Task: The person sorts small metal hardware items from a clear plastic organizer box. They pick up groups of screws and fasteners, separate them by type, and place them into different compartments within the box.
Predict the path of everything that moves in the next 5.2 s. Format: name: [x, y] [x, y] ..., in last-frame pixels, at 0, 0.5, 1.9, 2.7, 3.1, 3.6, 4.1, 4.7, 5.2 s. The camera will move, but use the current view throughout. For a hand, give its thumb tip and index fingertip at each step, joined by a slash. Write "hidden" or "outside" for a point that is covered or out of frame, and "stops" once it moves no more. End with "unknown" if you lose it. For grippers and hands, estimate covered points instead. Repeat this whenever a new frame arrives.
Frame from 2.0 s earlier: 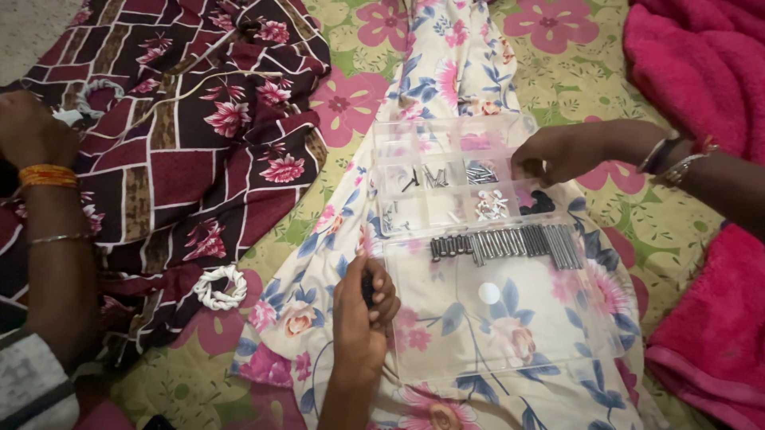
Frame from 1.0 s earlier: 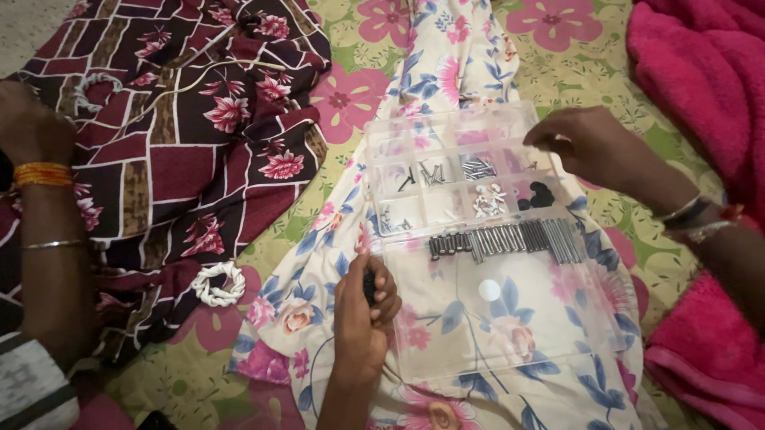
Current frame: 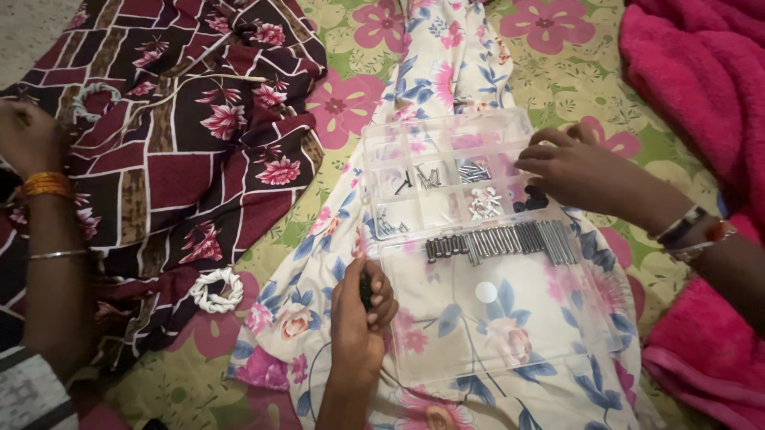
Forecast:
right hand: [543, 189]/[517, 174] [537, 189]/[535, 182] [457, 205]/[446, 189] [481, 181]/[466, 169] [473, 175]/[463, 168] [470, 177]/[468, 173] [470, 180]/[470, 171] [469, 179]/[466, 171] [483, 169]/[475, 159]

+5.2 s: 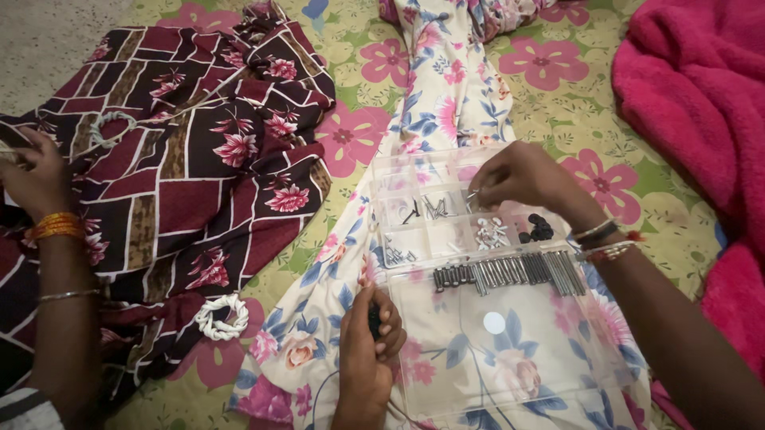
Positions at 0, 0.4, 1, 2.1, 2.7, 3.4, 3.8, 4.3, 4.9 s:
bunch of short silver screws: [472, 196] [527, 179] hidden hidden hidden hidden [519, 195] stops
right hand: [485, 198]/[477, 189] [530, 184]/[525, 173] [486, 218]/[461, 199] [498, 215]/[470, 214] [507, 213]/[477, 212] [519, 197]/[495, 210] [542, 176]/[504, 182] [530, 206]/[483, 213] [519, 194]/[502, 206]

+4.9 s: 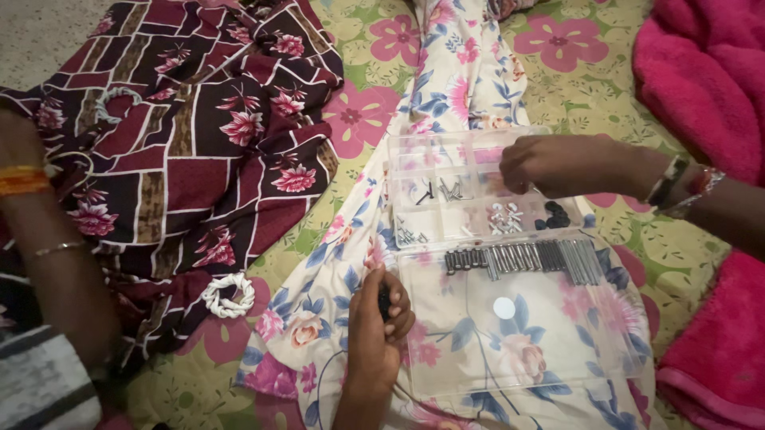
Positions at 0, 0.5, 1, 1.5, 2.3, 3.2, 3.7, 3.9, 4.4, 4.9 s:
right hand: [534, 178]/[515, 190] [537, 180]/[487, 192] [533, 197]/[490, 196] [531, 200]/[495, 198] [510, 193]/[513, 187] [464, 185]/[454, 177] [464, 211]/[447, 202] stops

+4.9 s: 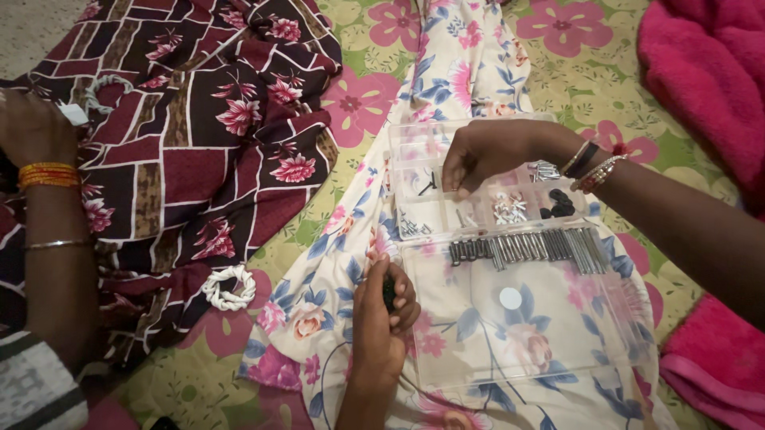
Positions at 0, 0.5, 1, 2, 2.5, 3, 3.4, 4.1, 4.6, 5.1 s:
bunch of thin silver screws: [455, 192] [496, 159] hidden hidden hidden [500, 173] stops
few thin black screws: [428, 184] [428, 184] [428, 184] [428, 184] [428, 184] [428, 184] [428, 184] [421, 188] [417, 191] [446, 160]
right hand: [464, 200]/[450, 194] [501, 159]/[483, 148] [462, 201]/[444, 191] [453, 220]/[462, 209] [462, 218]/[474, 211] [453, 215]/[460, 208] [478, 186]/[494, 182] [435, 207]/[424, 200] [432, 205]/[422, 193] [448, 165]/[439, 155]

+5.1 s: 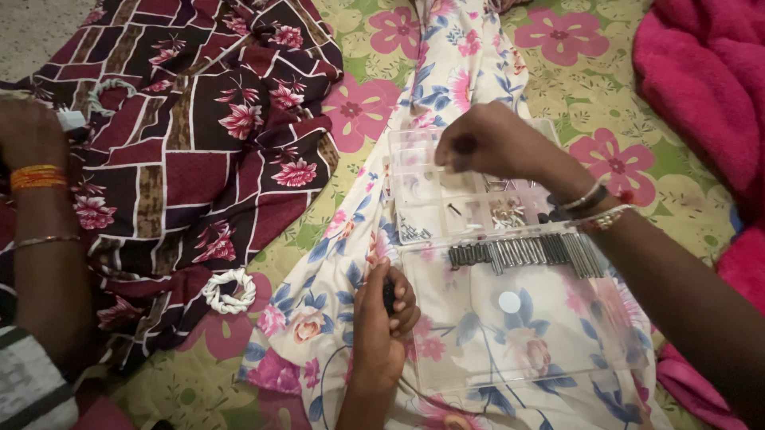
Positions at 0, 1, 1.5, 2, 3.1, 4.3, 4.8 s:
bunch of small black screws: [388, 295] [391, 295] [390, 297] [389, 297] [389, 297] [409, 304] [417, 301]
few thin black screws: [447, 166] hidden hidden hidden hidden [460, 191] [460, 191]
left hand: [381, 265]/[395, 294] [385, 264]/[398, 293] [385, 266]/[397, 293] [383, 266]/[395, 294] [382, 267]/[394, 294] [371, 281]/[409, 251] [395, 293]/[413, 258]
right hand: [449, 170]/[441, 161] [431, 206]/[421, 192] [429, 211]/[425, 196] [424, 217]/[425, 200] [432, 216]/[419, 205] [442, 323]/[441, 283] [416, 323]/[413, 285]

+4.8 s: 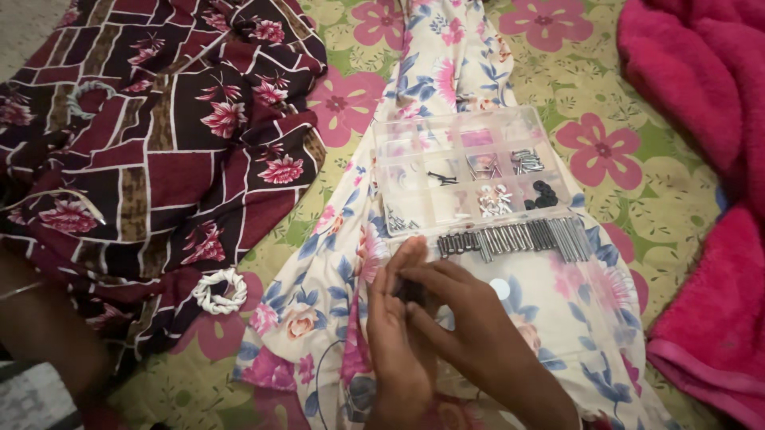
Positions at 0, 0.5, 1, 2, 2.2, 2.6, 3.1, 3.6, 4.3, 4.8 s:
bunch of small black screws: [408, 290] [440, 271] [470, 253] [447, 174] stops
left hand: [386, 284]/[402, 248] [452, 260]/[459, 229] [415, 302]/[440, 270] [438, 268]/[440, 247] [445, 267]/[450, 243] [449, 274]/[460, 242] [445, 280]/[452, 257] [411, 266]/[422, 241] [374, 255]/[384, 240] [375, 252]/[387, 245]
right hand: [407, 312]/[403, 274] [455, 323]/[453, 273] [484, 242]/[465, 224] [504, 258]/[501, 236] [495, 254]/[488, 227] [491, 257]/[476, 230] [477, 268]/[465, 239] [442, 277]/[449, 238] [440, 282]/[435, 262] [459, 301]/[434, 282]

